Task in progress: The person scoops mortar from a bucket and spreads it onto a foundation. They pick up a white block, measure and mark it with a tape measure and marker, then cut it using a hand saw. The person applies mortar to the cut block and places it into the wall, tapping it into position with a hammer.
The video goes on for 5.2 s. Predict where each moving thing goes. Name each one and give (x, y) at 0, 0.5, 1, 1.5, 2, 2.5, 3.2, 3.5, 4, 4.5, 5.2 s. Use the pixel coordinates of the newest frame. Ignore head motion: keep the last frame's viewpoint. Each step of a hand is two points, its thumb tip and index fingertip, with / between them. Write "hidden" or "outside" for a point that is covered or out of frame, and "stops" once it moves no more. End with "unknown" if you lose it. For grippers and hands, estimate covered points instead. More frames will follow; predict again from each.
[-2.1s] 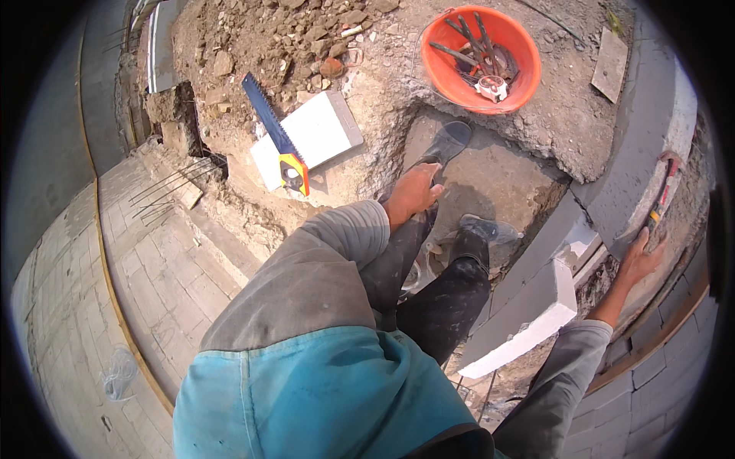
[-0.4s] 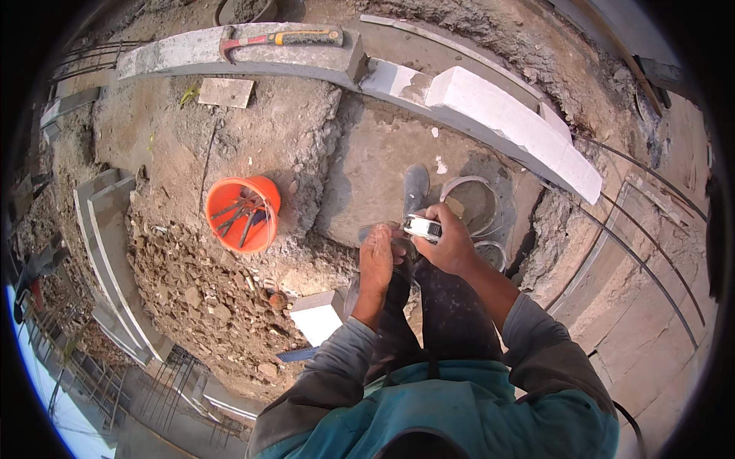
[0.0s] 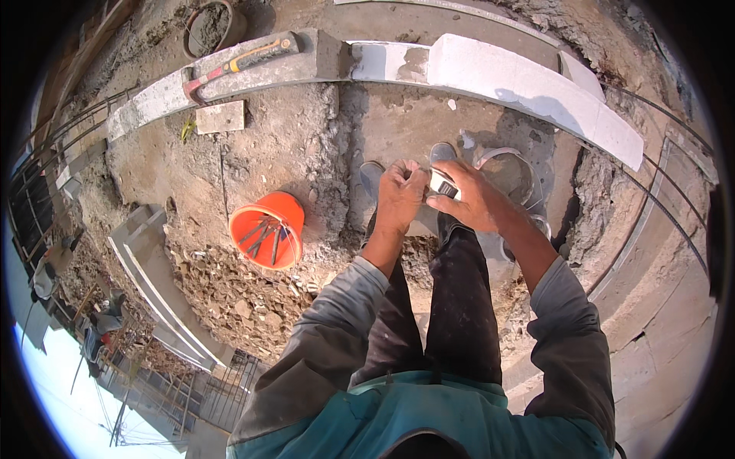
white tape measure: (443, 185) (519, 148) (514, 129) (512, 126) (515, 128) (513, 128) (494, 230) (457, 270) (428, 348) (429, 362) (453, 364)
hand saw with orange handle: (400, 327) (400, 327) (400, 327) (400, 327) (400, 327) (400, 327) (400, 327) (400, 327) (400, 327) (400, 327) (364, 383)
left hand: (420, 168)/(420, 171) (344, 84)/(348, 84) (337, 75)/(340, 75) (339, 73)/(342, 74) (340, 76)/(344, 77) (340, 76)/(343, 77) (373, 171)/(376, 177) (438, 249)/(442, 252) (415, 340)/(415, 339) (423, 357)/(424, 356) (444, 357)/(446, 357)
right hand: (435, 201)/(437, 164) (519, 155)/(514, 128) (517, 130)/(515, 108) (519, 126)/(518, 103) (518, 127)/(519, 105) (515, 126)/(517, 106) (497, 230)/(496, 200) (458, 286)/(442, 244) (501, 242)/(496, 214) (412, 315)/(403, 296) (385, 357)/(388, 348)

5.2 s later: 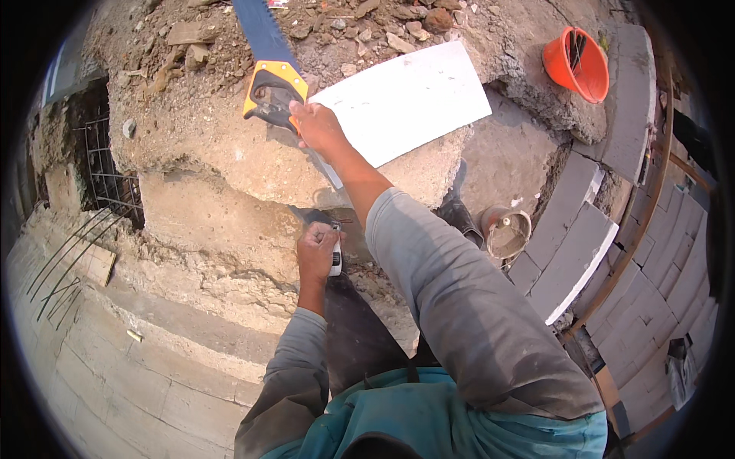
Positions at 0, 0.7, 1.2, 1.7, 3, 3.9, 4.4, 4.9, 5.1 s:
white tape measure: (335, 255) (431, 158) (298, 185) (293, 185) (284, 167) (244, 107) (242, 107) stops
hand saw with orange handle: (268, 55) (346, 42) stops
white lightweight block: (396, 106) (396, 106) (362, 154) (339, 165) (346, 122) stops
thin dark marker: hidden (456, 149) hidden hidden (248, 131) (370, 81) (364, 87) (370, 83) (370, 85)
left hand: (334, 231)/(335, 234) (430, 132)/(428, 137) (281, 166)/(283, 165) (285, 158)/(287, 159) (293, 146)/(287, 148) (252, 100)/(251, 104) (252, 98)/(248, 103) (255, 98)/(252, 104) (255, 95)/(258, 100)
right hand: (299, 106)/(303, 110) (486, 118)/(481, 112) (434, 197)/(429, 198) (383, 136)/(381, 133) (311, 138)/(314, 139) (354, 82)/(357, 76) (354, 88)/(348, 72) (362, 85)/(359, 73) (363, 85)/(359, 72)

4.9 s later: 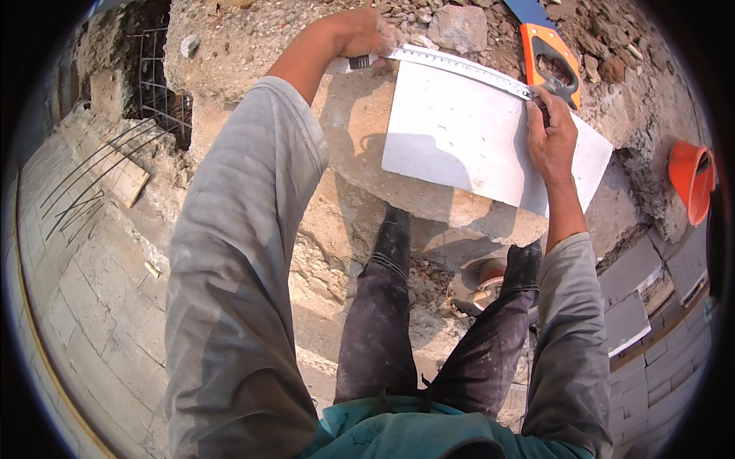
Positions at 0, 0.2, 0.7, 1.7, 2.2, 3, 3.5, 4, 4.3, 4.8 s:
white tape measure: (361, 60) (362, 61) (370, 60) (358, 60) (357, 57) (355, 74) (342, 160) (506, 270) (637, 184) (633, 117)
hand saw with orange handle: (544, 46) (544, 46) (544, 46) (544, 46) (544, 46) (544, 46) (544, 46) (544, 46) (544, 46) (570, 63)
white lightweight block: (488, 134) (488, 134) (488, 134) (488, 134) (488, 134) (488, 134) (488, 134) (488, 134) (488, 134) (479, 164)
thin dark marker: (543, 110) (544, 112) (548, 116) (537, 101) (534, 92) (523, 119) (496, 192) (581, 194) (618, 197) hidden
left hand: (388, 53)/(382, 59) (391, 50)/(392, 58) (377, 45)/(369, 48) (387, 47)/(381, 55) (378, 46)/(369, 53) (385, 64)/(375, 73) (364, 151)/(362, 158) (508, 249)/(513, 249) (529, 152)/(515, 98) (407, 128)/(384, 108)
right hand: (531, 105)/(533, 88) (532, 105)/(534, 88) (534, 105)/(537, 88) (532, 99)/(534, 91) (529, 93)/(535, 90) (519, 120)/(525, 115) (492, 199)/(496, 199) (511, 276)/(528, 233) (637, 174)/(641, 176) (541, 75)/(552, 68)

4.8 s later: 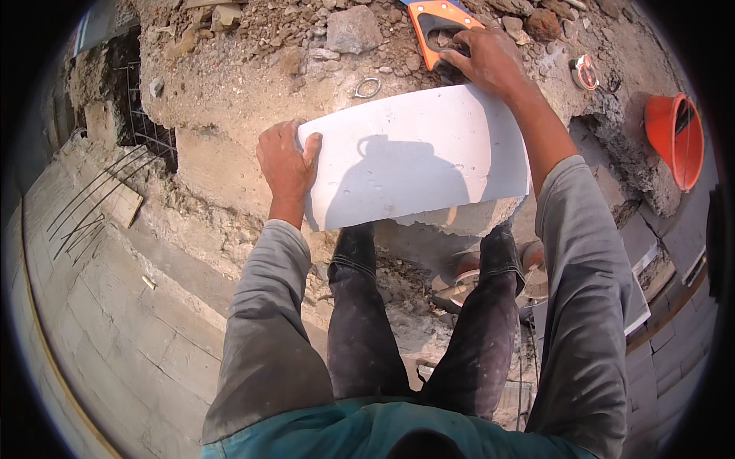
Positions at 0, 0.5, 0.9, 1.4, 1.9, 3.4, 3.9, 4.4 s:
hand saw with orange handle: (439, 25) (476, 39) (432, 39) (230, 187) (295, 205) (287, 259) (287, 251) (287, 244)
white lightweight block: (416, 157) (427, 175) (422, 188) (361, 144) (340, 133) (337, 127) (337, 125) (339, 121)
left hand: (319, 136)/(299, 122) (327, 222)/(328, 210) (325, 251)/(329, 229) (288, 225)/(295, 213) (275, 214)/(289, 202) stops
right hand: (447, 51)/(465, 41) (519, 96)/(524, 80) (511, 121)/(508, 108) (389, 246)/(395, 238) (424, 282)/(431, 280) (416, 292)/(415, 263) (409, 274)/(405, 242) (409, 268)/(405, 234)

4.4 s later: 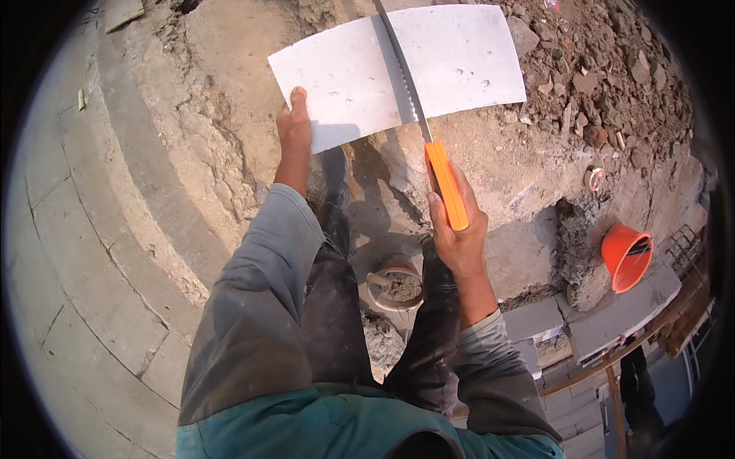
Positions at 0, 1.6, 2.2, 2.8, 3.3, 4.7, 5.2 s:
hand saw with orange handle: (415, 101) (421, 123) (429, 157) (429, 156) (431, 93) (432, 92) (435, 121)
white lightweight block: (397, 71) (389, 64) (381, 63) (377, 64) (402, 60) (340, 78) (319, 96)
left hand: (295, 91)/(300, 96) (299, 81)/(297, 92) (286, 94)/(287, 104) (283, 89)/(290, 101) (287, 87)/(293, 98) (290, 101)/(297, 102) (271, 116)/(295, 110)
right hand: (436, 218)/(456, 186) (452, 225)/(467, 189) (450, 256)/(467, 220) (448, 244)/(460, 209) (447, 201)/(460, 164) (442, 194)/(450, 162) (464, 235)/(482, 209)

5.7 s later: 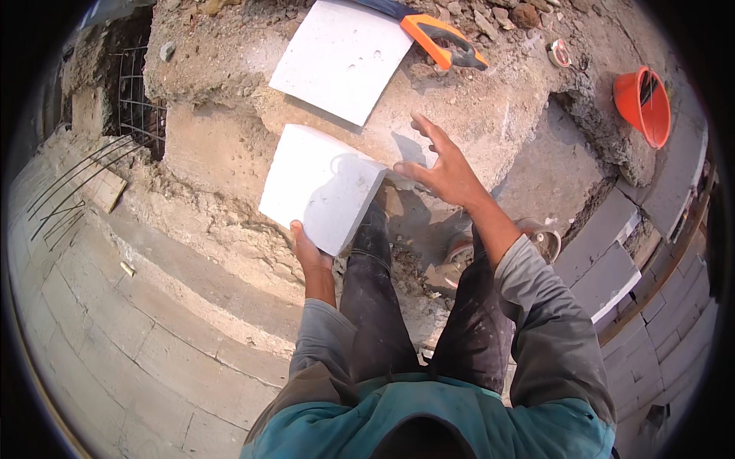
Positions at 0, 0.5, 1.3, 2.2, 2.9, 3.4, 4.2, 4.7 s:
white lightweight block: (322, 187) (473, 236) (609, 232) (578, 195) stops
mortar trowel with wooden handle: (450, 269) (450, 269) hidden (479, 211) (481, 217) (611, 186) (622, 175) (576, 176)
left hand: (292, 223)/(308, 210) (418, 255)/(418, 245) (613, 215)/(595, 214) (567, 163)/(553, 143) (596, 169)/(599, 158) (603, 154)/(600, 144) (608, 147)/(603, 139) (607, 149)/(603, 139)
right hand: (404, 155)/(416, 118) (522, 271)/(509, 242) (621, 255)/(598, 262) (525, 228)/(511, 228) (515, 246)/(510, 241) (633, 201)/(625, 202) (646, 189)/(639, 198) (599, 193)/(607, 206)

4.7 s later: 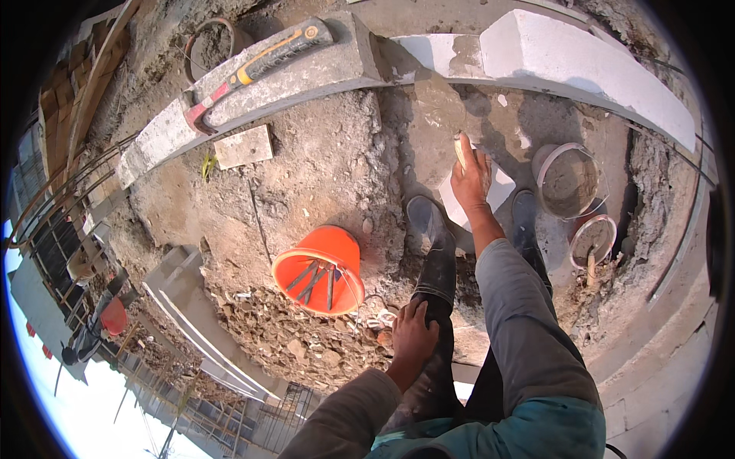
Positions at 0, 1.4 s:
right hand: (458, 160)/(460, 129) (443, 174)/(446, 153)

